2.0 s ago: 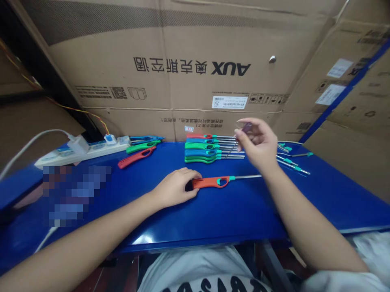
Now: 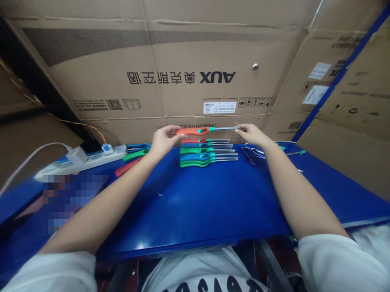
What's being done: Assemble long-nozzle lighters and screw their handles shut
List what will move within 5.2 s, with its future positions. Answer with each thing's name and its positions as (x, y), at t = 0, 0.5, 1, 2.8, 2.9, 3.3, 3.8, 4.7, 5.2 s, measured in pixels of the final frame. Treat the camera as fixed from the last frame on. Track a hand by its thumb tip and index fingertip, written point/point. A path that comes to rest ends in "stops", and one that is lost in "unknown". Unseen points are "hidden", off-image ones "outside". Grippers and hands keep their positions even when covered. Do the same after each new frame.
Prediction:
red long-nozzle lighter: (203, 131) (203, 136) (201, 138) stops
left hand: (186, 136)/(181, 129) (188, 136)/(183, 132) (184, 138)/(182, 135) (180, 142)/(182, 136) (180, 142)/(183, 136) (181, 142)/(183, 135) (181, 142)/(183, 135) (181, 142)/(183, 135) (146, 143)/(145, 142)

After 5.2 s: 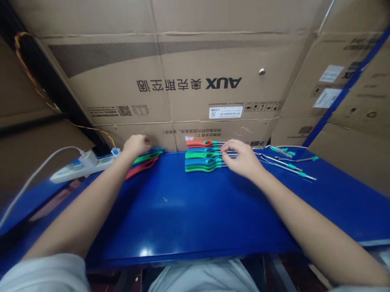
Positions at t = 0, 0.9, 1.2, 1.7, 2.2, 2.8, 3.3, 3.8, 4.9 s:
blue handle shell half: (150, 147) (154, 142) (156, 137) (207, 185) (208, 194) (207, 191) (207, 191) (205, 185) (204, 182)
blue handle shell half: (150, 149) (154, 144) (157, 138) (206, 188) (210, 198) (209, 194) (210, 196) (214, 201) (206, 195)
left hand: (152, 147)/(152, 146) (154, 144)/(152, 143) (157, 129)/(156, 128) (204, 187)/(208, 186) (207, 196)/(206, 199) (208, 197)/(206, 189) (203, 198)/(206, 188) (201, 192)/(199, 182) (197, 199)/(195, 193)
right hand: (225, 153)/(223, 155) (223, 161)/(219, 163) (220, 161)/(217, 162) (211, 193)/(213, 188) (213, 202)/(214, 196) (225, 197)/(228, 192) (224, 194)/(228, 190) (222, 198)/(233, 197) (280, 167)/(281, 164)

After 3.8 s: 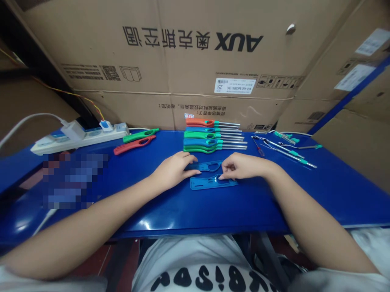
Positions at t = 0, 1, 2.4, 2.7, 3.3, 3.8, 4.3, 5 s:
blue handle shell half: (212, 182) (204, 176) stops
metal nozzle with green collar and wires: (292, 152) (294, 152) (224, 159) (225, 168) (226, 176) stops
left hand: (199, 173)/(198, 163) (194, 179)/(192, 173) (195, 162)/(195, 155) (198, 163)/(198, 162) (198, 174)/(200, 172) (198, 175)/(199, 175) (199, 172)/(201, 172) (196, 179)/(197, 175)
right hand: (221, 180)/(231, 179) (281, 153)/(284, 151) (217, 160)/(213, 161) (221, 173)/(222, 173) (225, 178)/(227, 179) (227, 177)/(231, 179) (224, 177)/(230, 176) (224, 178)/(230, 177)

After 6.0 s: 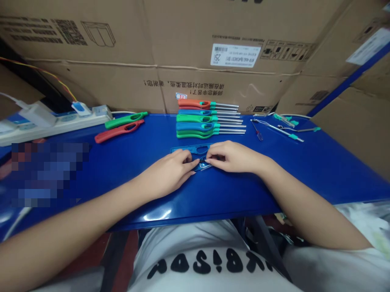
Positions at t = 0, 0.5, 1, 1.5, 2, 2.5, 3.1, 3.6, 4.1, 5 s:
metal nozzle with green collar and wires: (210, 165) (210, 165) (208, 163) (206, 164) (206, 163) (206, 163) (207, 164) (209, 162) (210, 161) (222, 158)
left hand: (195, 172)/(200, 162) (193, 170)/(201, 161) (191, 168)/(199, 167) (186, 170)/(198, 167) (187, 171)/(198, 168) (185, 172)/(198, 167) (186, 171)/(198, 166) stops
right hand: (209, 162)/(209, 164) (207, 160)/(210, 163) (213, 171)/(213, 167) (208, 165)/(208, 164) (208, 165)/(206, 164) (208, 165)/(206, 165) (208, 165)/(204, 166) (208, 165)/(203, 166) (207, 167)/(203, 166) (214, 147)/(214, 149)

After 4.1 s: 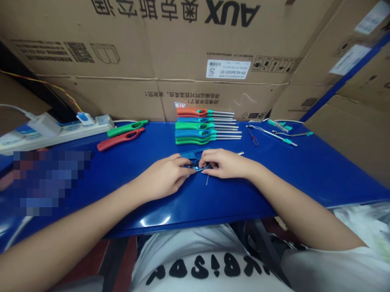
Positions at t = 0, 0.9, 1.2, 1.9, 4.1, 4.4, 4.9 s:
metal nozzle with green collar and wires: (208, 166) (218, 163) (210, 168) stops
small green trigger piece: hidden hidden hidden hidden (264, 118) (230, 126) (207, 153)
left hand: (187, 175)/(196, 174) (186, 174)/(198, 173) (185, 172)/(196, 172) (188, 172)/(198, 172) (184, 172)/(197, 174) (183, 171)/(196, 174) (191, 164)/(197, 152)
right hand: (205, 172)/(201, 171) (211, 153)/(211, 155) (281, 119)/(278, 118) (268, 125)/(268, 123) (261, 112)/(265, 120) (225, 127)/(235, 133) (199, 149)/(208, 154)

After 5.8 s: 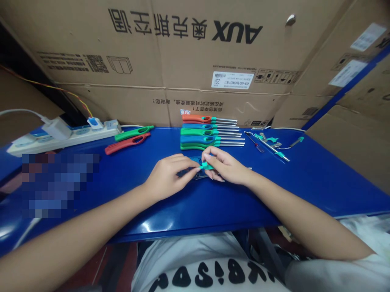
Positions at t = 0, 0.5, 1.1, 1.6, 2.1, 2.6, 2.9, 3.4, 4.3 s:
left hand: (199, 170)/(200, 170) (197, 166)/(196, 168) (201, 181)/(200, 175) (202, 179)/(202, 180) (200, 182)/(200, 182) (202, 180)/(204, 176) (199, 179)/(202, 179) stops
right hand: (203, 157)/(205, 163) (206, 166)/(206, 167) (214, 169)/(214, 171) (212, 167)/(214, 170) (214, 170)/(215, 173) (214, 169)/(215, 170) (215, 171)/(216, 171) (218, 174)/(216, 177) (214, 171)/(214, 172)

